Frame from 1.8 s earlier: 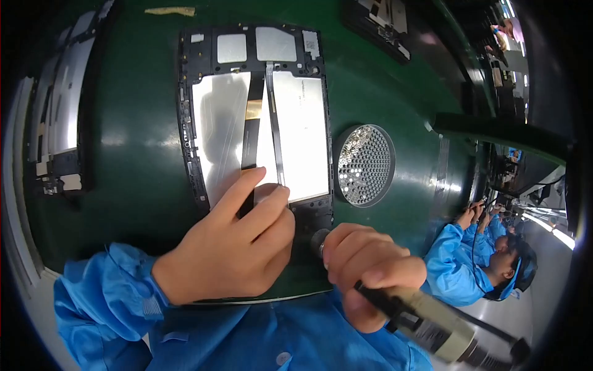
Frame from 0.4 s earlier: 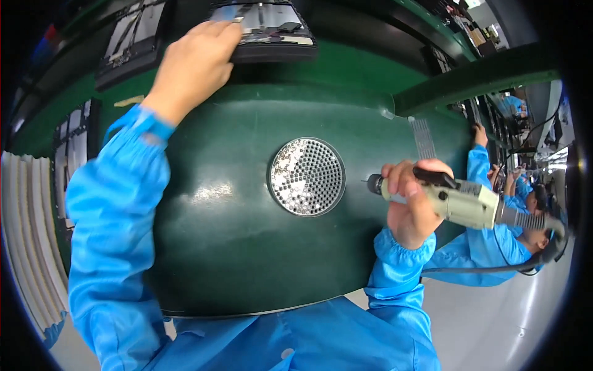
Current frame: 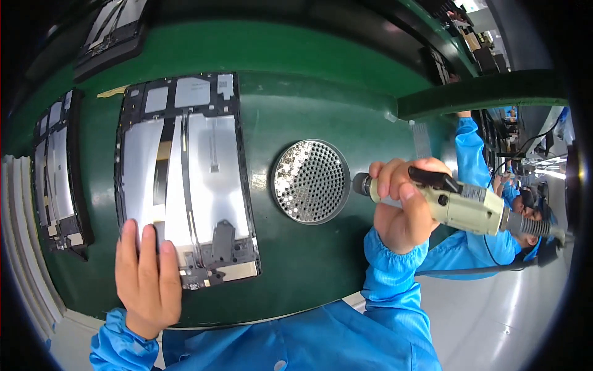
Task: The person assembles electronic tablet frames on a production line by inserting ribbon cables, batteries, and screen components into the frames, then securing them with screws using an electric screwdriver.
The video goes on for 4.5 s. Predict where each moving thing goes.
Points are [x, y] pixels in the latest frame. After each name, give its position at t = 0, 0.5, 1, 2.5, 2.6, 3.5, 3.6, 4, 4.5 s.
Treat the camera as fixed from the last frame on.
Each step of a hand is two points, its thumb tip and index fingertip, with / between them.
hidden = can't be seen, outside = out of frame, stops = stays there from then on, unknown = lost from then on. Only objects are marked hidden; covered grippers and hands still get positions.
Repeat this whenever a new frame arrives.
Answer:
beige electric screwdriver: [454, 203] [442, 174] [440, 165] [435, 263] [433, 265] [367, 328] [357, 332] [332, 337] [269, 362]
black and silver tablet frame: [185, 176] [193, 175] [191, 179] [203, 177] [202, 178] [211, 173] [210, 174] [206, 176] [212, 173]
left hand: [163, 257]/[162, 240] [186, 284]/[188, 258] [185, 287]/[188, 262] [248, 281]/[240, 261] [249, 275]/[242, 254] [249, 278]/[250, 268] [249, 276]/[252, 266] [247, 275]/[245, 267] [244, 280]/[250, 270]
right hand: [404, 190]/[427, 157] [395, 160]/[415, 132] [393, 157]/[413, 131] [424, 276]/[461, 233] [417, 275]/[456, 234] [308, 312]/[335, 289] [300, 314]/[326, 292] [289, 323]/[315, 296] [244, 348]/[265, 328]

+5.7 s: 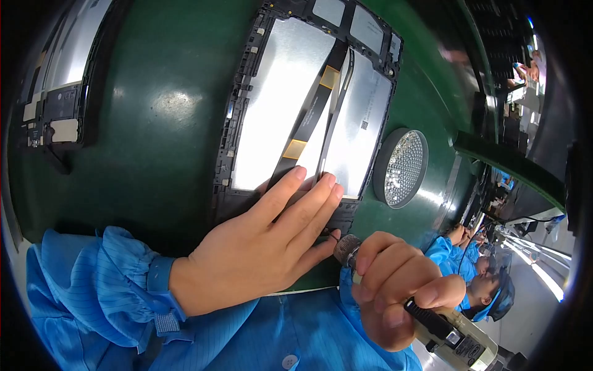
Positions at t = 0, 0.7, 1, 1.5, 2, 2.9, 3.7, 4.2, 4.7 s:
beige electric screwdriver: [440, 331] [437, 340] [435, 334] [485, 295] [484, 258] [479, 264] [472, 305] [464, 308] [480, 288]
black and silver tablet frame: [310, 113] [305, 111] [302, 111] [316, 97] [342, 92] [329, 98] [315, 97] [312, 96] [416, 31]
right hand: [387, 321]/[429, 293] [378, 324]/[425, 302] [375, 323]/[420, 298] [467, 281]/[494, 260] [457, 236]/[477, 221] [452, 252]/[476, 229] [423, 292]/[456, 271] [398, 285]/[447, 268] [450, 270]/[473, 248]

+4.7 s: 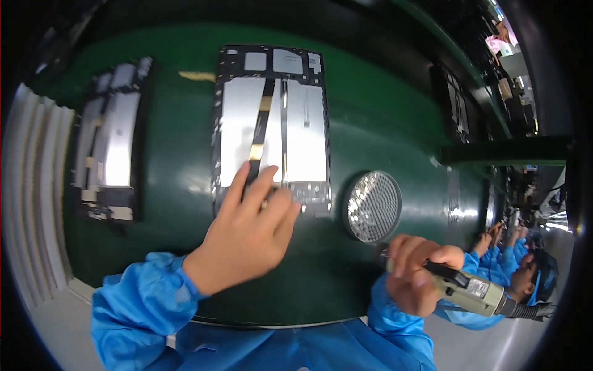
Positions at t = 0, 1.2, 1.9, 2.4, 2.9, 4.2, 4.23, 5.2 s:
beige electric screwdriver: [459, 286] [474, 268] [459, 251] [462, 251] [475, 275] [474, 285] [473, 284] [445, 296]
black and silver tablet frame: [272, 130] [205, 28] [205, 28] [205, 28] [205, 28] [205, 28] [205, 28] hidden
black and silver tablet frame: [111, 141] [149, 188] [305, 195] [298, 199] [301, 200] [275, 203] [267, 202] [280, 178]
left hand: [282, 222]/[290, 210] [112, 200]/[114, 182] [288, 272]/[300, 261] [298, 302]/[304, 294] [310, 288]/[319, 280] [280, 301]/[299, 293] [276, 302]/[294, 293] [311, 269]/[322, 255]
right hand: [417, 276]/[437, 250] [439, 254]/[464, 235] [417, 238]/[441, 218] [422, 240]/[444, 218] [446, 265]/[471, 238] [441, 278]/[468, 250] [440, 277]/[468, 249] [391, 292]/[424, 270]

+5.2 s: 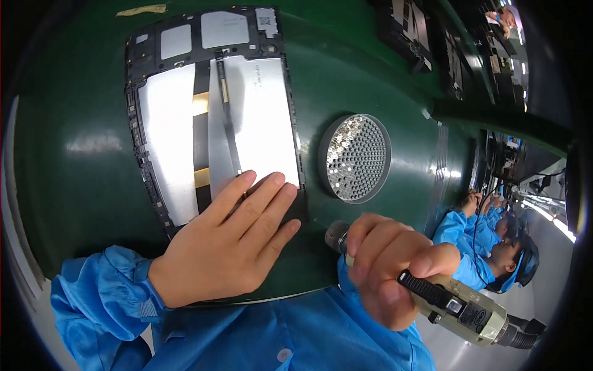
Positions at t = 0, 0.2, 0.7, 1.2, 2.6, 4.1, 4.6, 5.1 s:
beige electric screwdriver: [449, 304] [444, 303] [436, 299] [454, 285] [475, 239] [421, 313] [467, 256] [462, 242]
black and silver tablet frame: [213, 125] [216, 122] [226, 122] [219, 125] [225, 117] [227, 114] stops
left hand: [269, 242]/[281, 223] [277, 241]/[288, 223] [287, 238]/[297, 221] [280, 240]/[293, 224] [253, 247]/[262, 240] [261, 249]/[272, 223] [255, 244]/[253, 231] [236, 241]/[250, 228]
right hand: [375, 288]/[425, 264] [367, 281]/[413, 261] [359, 279]/[406, 256] [397, 282]/[429, 247] [431, 226]/[456, 195] [326, 291]/[358, 277] [422, 234]/[452, 220] [427, 224]/[452, 211]

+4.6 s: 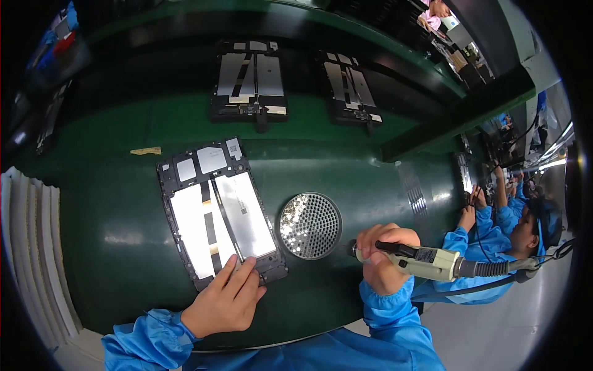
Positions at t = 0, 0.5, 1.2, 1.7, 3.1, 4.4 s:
beige electric screwdriver: [419, 261] [421, 251] [431, 238] [421, 242] [441, 253] [393, 293]
black and silver tablet frame: [221, 215] [220, 213] [139, 90] [139, 90] [139, 90] hidden
black and silver tablet frame: [250, 80] [250, 80] [254, 80] [242, 118] [260, 225] [260, 226]
left hand: [256, 291]/[252, 282] [245, 293]/[251, 280] [208, 126]/[218, 86] [190, 145]/[212, 118] [304, 294]/[305, 288] [300, 304]/[304, 292]
right hand: [369, 257]/[385, 238] [378, 249]/[394, 231] [395, 232]/[411, 215] [382, 241]/[396, 217] [417, 254]/[431, 223] [348, 301]/[362, 276]

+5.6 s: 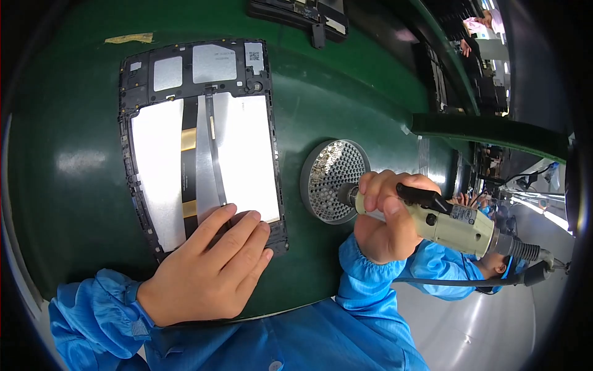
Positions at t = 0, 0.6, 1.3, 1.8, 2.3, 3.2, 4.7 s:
beige electric screwdriver: [440, 221] [436, 309] [383, 347] [379, 352] [446, 287] [441, 264] [447, 186]
black and silver tablet frame: [204, 153] [209, 158] [217, 155] [216, 157] [209, 162] [211, 174] hidden
black and silver tablet frame: [301, 9] [301, 9] [301, 9] [301, 9] [301, 9] [301, 9] outside
left hand: [250, 263]/[263, 253] [247, 266]/[254, 257] [252, 271]/[253, 258] [256, 267]/[257, 255] [251, 267]/[243, 263] [205, 261]/[214, 232] outside
right hand: [389, 203]/[417, 179] [386, 303]/[430, 272] [300, 322]/[340, 307] [302, 318]/[332, 304] [405, 273]/[432, 248] [407, 251]/[430, 232] [427, 189]/[438, 161]

